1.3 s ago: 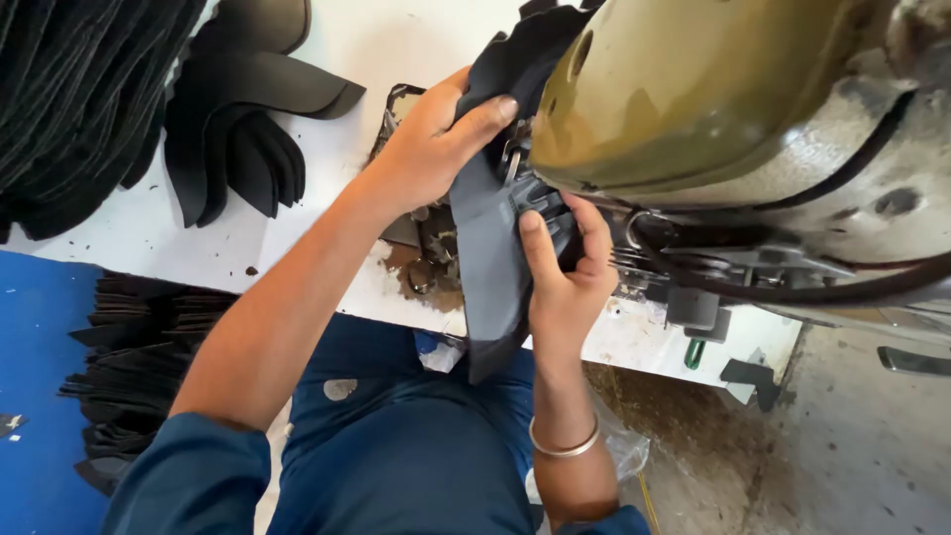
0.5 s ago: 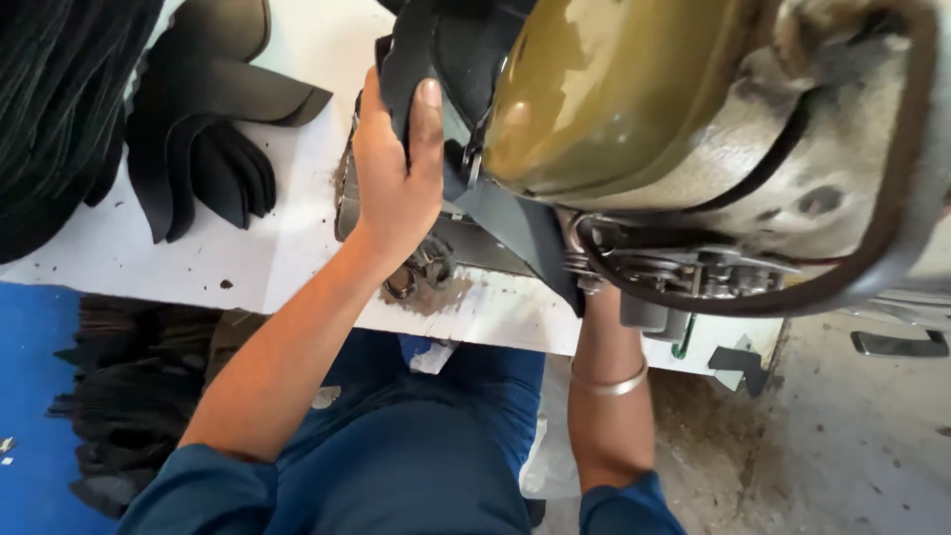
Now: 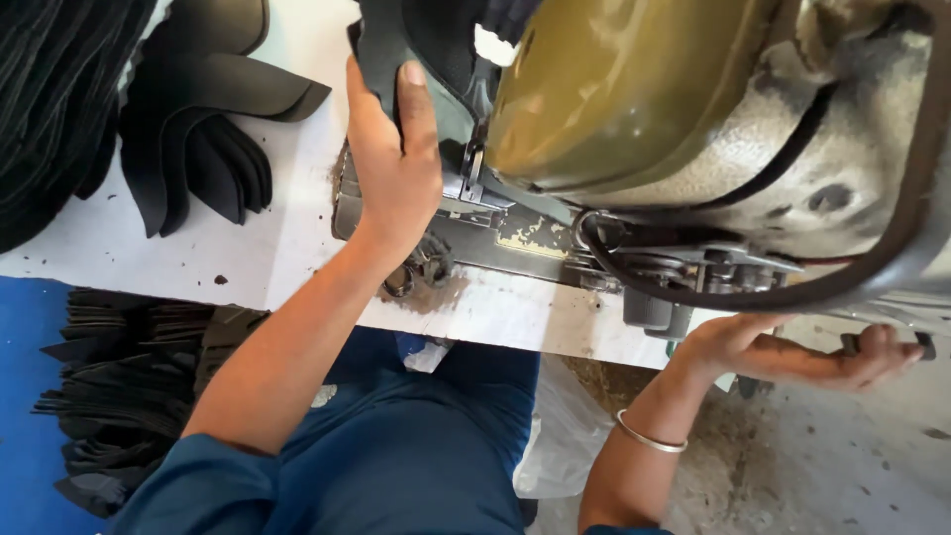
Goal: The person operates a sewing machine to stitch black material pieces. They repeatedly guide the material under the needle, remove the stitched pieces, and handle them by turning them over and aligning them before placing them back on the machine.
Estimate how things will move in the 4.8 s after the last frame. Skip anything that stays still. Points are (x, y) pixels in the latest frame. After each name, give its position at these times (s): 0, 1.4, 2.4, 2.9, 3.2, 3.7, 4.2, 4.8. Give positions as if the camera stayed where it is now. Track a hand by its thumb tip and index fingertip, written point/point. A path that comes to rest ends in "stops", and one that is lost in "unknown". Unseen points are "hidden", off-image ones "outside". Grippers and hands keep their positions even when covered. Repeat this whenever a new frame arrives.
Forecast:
black shoe upper with stitched toe cap: (453, 89) (445, 23) stops
black embossed shoe upper: hidden outside outside outside outside (415, 321) (421, 318) (406, 332)
curved black toe cap piece: (190, 83) (167, 81) (456, 385) (474, 392) (512, 394) (607, 393) (387, 439) (367, 439)
left hand: (413, 75)/(405, 45) (200, 167)/(128, 133) outside outside outside (362, 349)/(368, 329) (369, 365)/(380, 347) (367, 376)/(379, 351)
right hand: (786, 303)/(877, 329) (364, 282)/(383, 231) (468, 368)/(458, 352) (480, 382)/(479, 359) (518, 367)/(517, 342) (627, 374)/(636, 358) (420, 428)/(423, 360) (401, 419)/(405, 353)

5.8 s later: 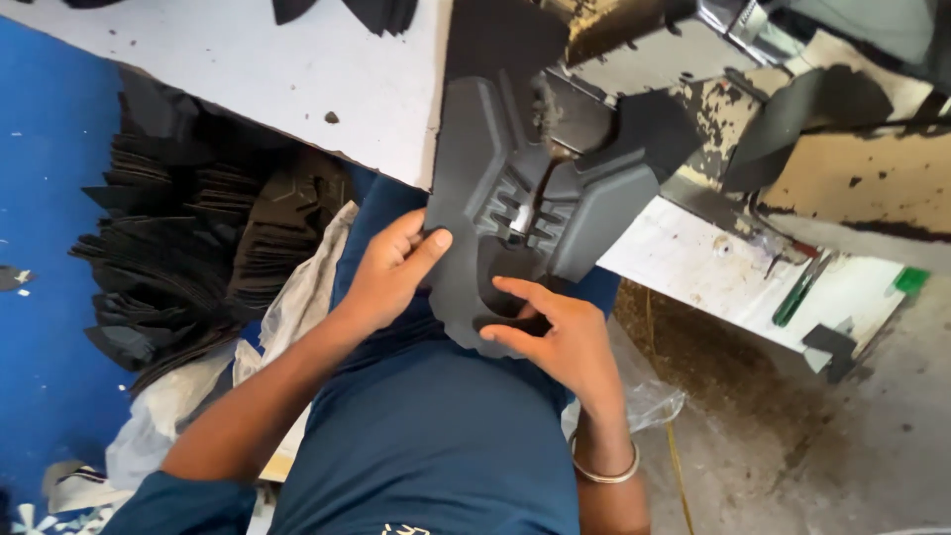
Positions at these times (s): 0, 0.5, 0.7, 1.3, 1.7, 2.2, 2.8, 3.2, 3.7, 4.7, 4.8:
black embossed shoe upper: (532, 186) (542, 197) (543, 199) (632, 238) (722, 327) (761, 272) (722, 103) (727, 82) (702, 67) (726, 31) (718, 32)
curved black toe cap piece: (461, 305) (462, 306) (462, 310) (476, 341) (528, 335) (560, 306) (505, 134) (511, 91) (534, 97) (611, 101) (601, 110)
left hand: (443, 236)/(460, 221) (447, 239)/(462, 232) (450, 243)/(464, 232) (493, 335)/(516, 298) (563, 363)/(563, 298) (606, 304)/(655, 265) (693, 29)/outside outside outside (697, 42)/outside (680, 36)/outside
right hand: (487, 335)/(500, 278) (503, 345)/(511, 318) (509, 348)/(513, 319) (535, 345)/(559, 282) (576, 364)/(631, 316) (659, 308)/(687, 277) (720, 134)/(708, 126) (752, 87)/(738, 83) (787, 45)/(778, 45) (771, 18)/outside (757, 25)/(772, 15)

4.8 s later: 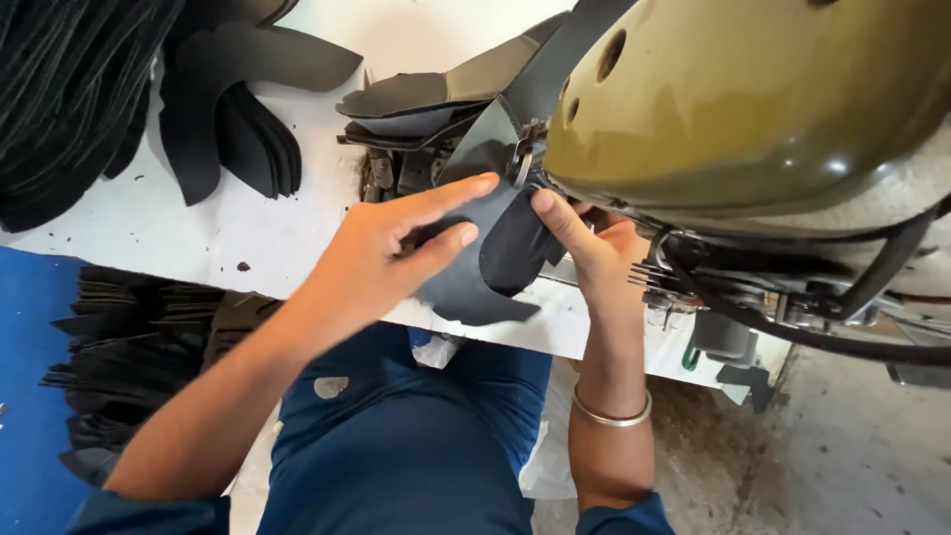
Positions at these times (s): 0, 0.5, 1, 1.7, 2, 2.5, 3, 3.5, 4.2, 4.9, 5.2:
black shoe upper with stitched toe cap: (431, 97) (431, 97) (431, 97) outside outside (30, 71) outside (245, 57) hidden hidden hidden
black embossed shoe upper: (528, 193) (532, 181) (535, 140) (544, 57) (544, 57) (544, 57) (544, 57) (544, 57) (518, 65) (550, 58) (547, 53)
curved black toe cap piece: (461, 253) (483, 247) (492, 241) (513, 216) (513, 216) (513, 216) (513, 216) (513, 216) (499, 204) stops
metal scissors: (374, 178) (374, 178) (374, 178) (378, 241) (381, 210) (370, 248) (385, 297) (409, 146) stops
left hand: (467, 237)/(485, 179) (489, 232)/(491, 157) (496, 208)/(498, 137) (264, 11)/outside (276, 125)/(236, 96) (246, 217)/(199, 186) (230, 328)/(181, 291) (199, 182)/(126, 111) (493, 243)/(500, 199) (489, 262)/(501, 212) (487, 250)/(506, 205)
right hand: (542, 200)/(558, 185) (562, 174)/(605, 119) (569, 323)/(576, 329) (390, 292)/(406, 298) (389, 247)/(399, 235) (396, 235)/(406, 241) (412, 304)/(428, 288) (446, 330)/(456, 320) (645, 208)/(640, 197) (575, 234)/(583, 219) (570, 237)/(581, 218)

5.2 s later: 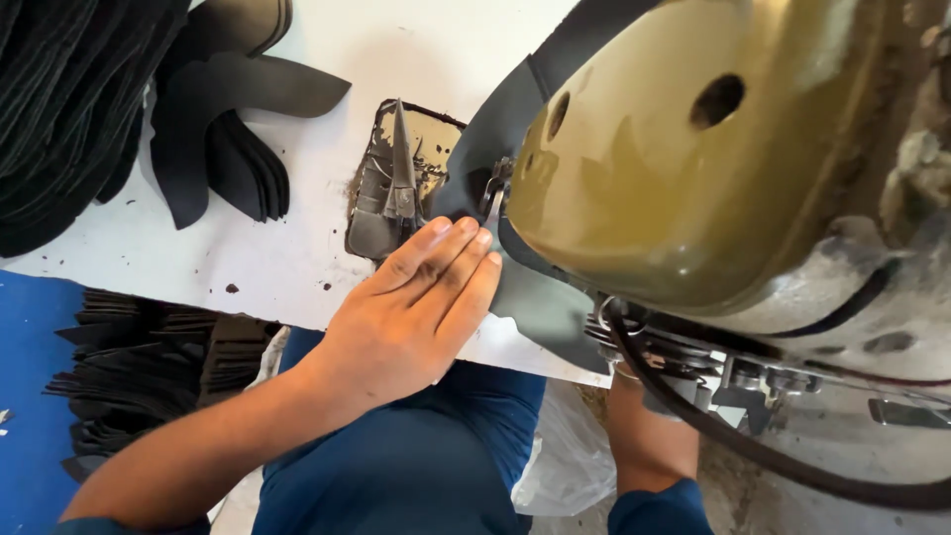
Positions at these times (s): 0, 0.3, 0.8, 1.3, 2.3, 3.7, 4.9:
black embossed shoe upper: (535, 97) (523, 118) (516, 213) (514, 269) (503, 324) (492, 311) (488, 284)
curved black toe cap piece: (487, 230) (484, 230) (497, 243) (485, 240) (470, 216) (476, 194) (477, 147)
left hand: (469, 293)/(485, 252) (477, 302)/(483, 260) (461, 297)/(482, 259) (447, 317)/(474, 279) (416, 316)/(452, 286) (449, 262)/(462, 208) (459, 221)/(469, 185)
right hand: (564, 265)/(575, 246) (562, 228)/(583, 198) (532, 234)/(557, 192) (531, 253)/(542, 230) (503, 292)/(522, 284) (512, 313)/(540, 276) (526, 275)/(537, 261)

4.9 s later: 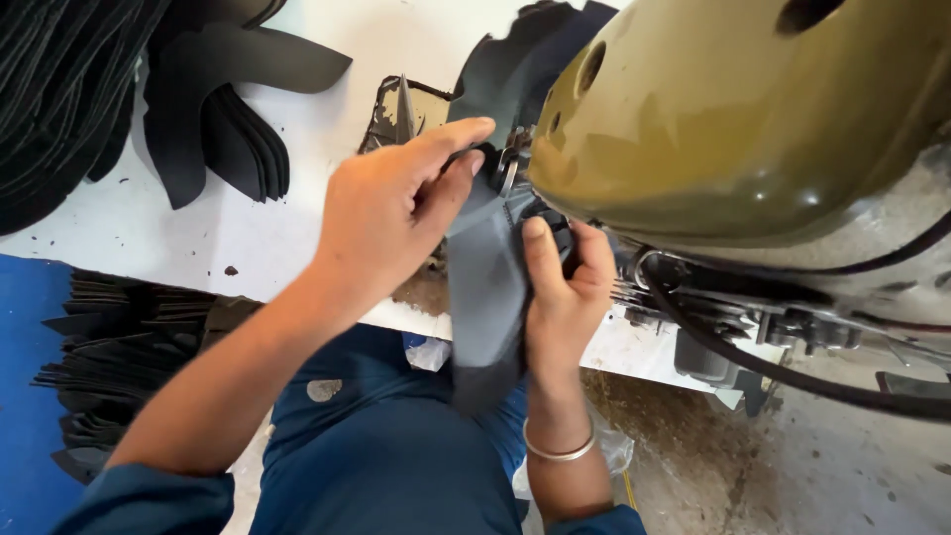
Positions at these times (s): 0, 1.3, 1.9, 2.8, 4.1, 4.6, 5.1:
black embossed shoe upper: (498, 238) (506, 136) (487, 85) outside stops
curved black toe cap piece: (483, 97) (449, 65) (422, 45) outside stops
curved black toe cap piece: (212, 56) (212, 56) (212, 56) (166, 61) (457, 342) (479, 265) (476, 261)
left hand: (474, 164)/(485, 125) (477, 95)/(448, 47) (453, 74)/(415, 36) (175, 129)/(116, 97) (246, 302)/(255, 280) (343, 238)/(340, 232) (331, 231)/(330, 229)
right hand: (536, 226)/(546, 213) (512, 262)/(534, 186) (849, 342)/(925, 398) (342, 256)/(333, 214) (470, 346)/(474, 321) (481, 268)/(500, 249) (476, 261)/(494, 254)

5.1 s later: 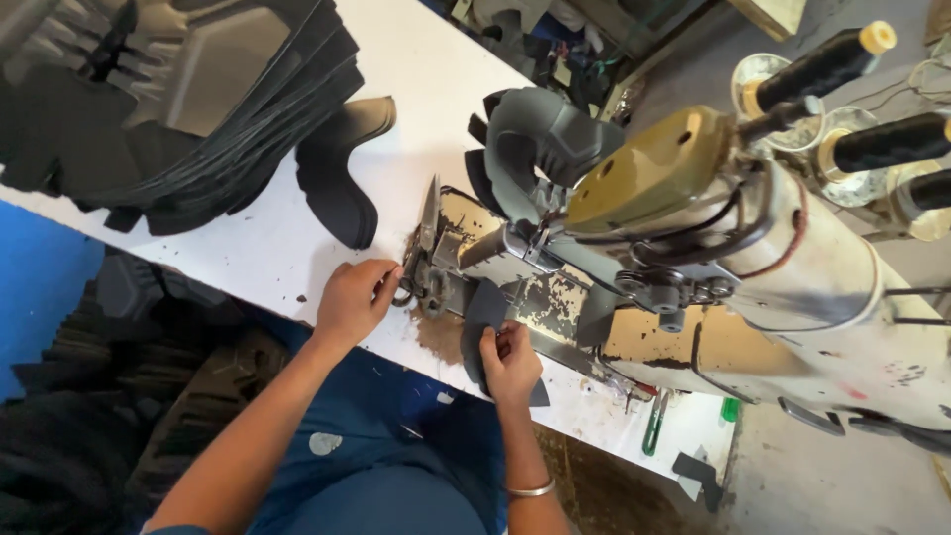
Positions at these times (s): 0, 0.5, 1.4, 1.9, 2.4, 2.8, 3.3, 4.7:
right hand: (488, 330)/(501, 329) (486, 322)/(501, 322) (477, 315)/(497, 321) (476, 315)/(497, 320) (475, 314)/(497, 320) (477, 314)/(499, 321) (478, 315)/(498, 318) (471, 327)/(493, 324)

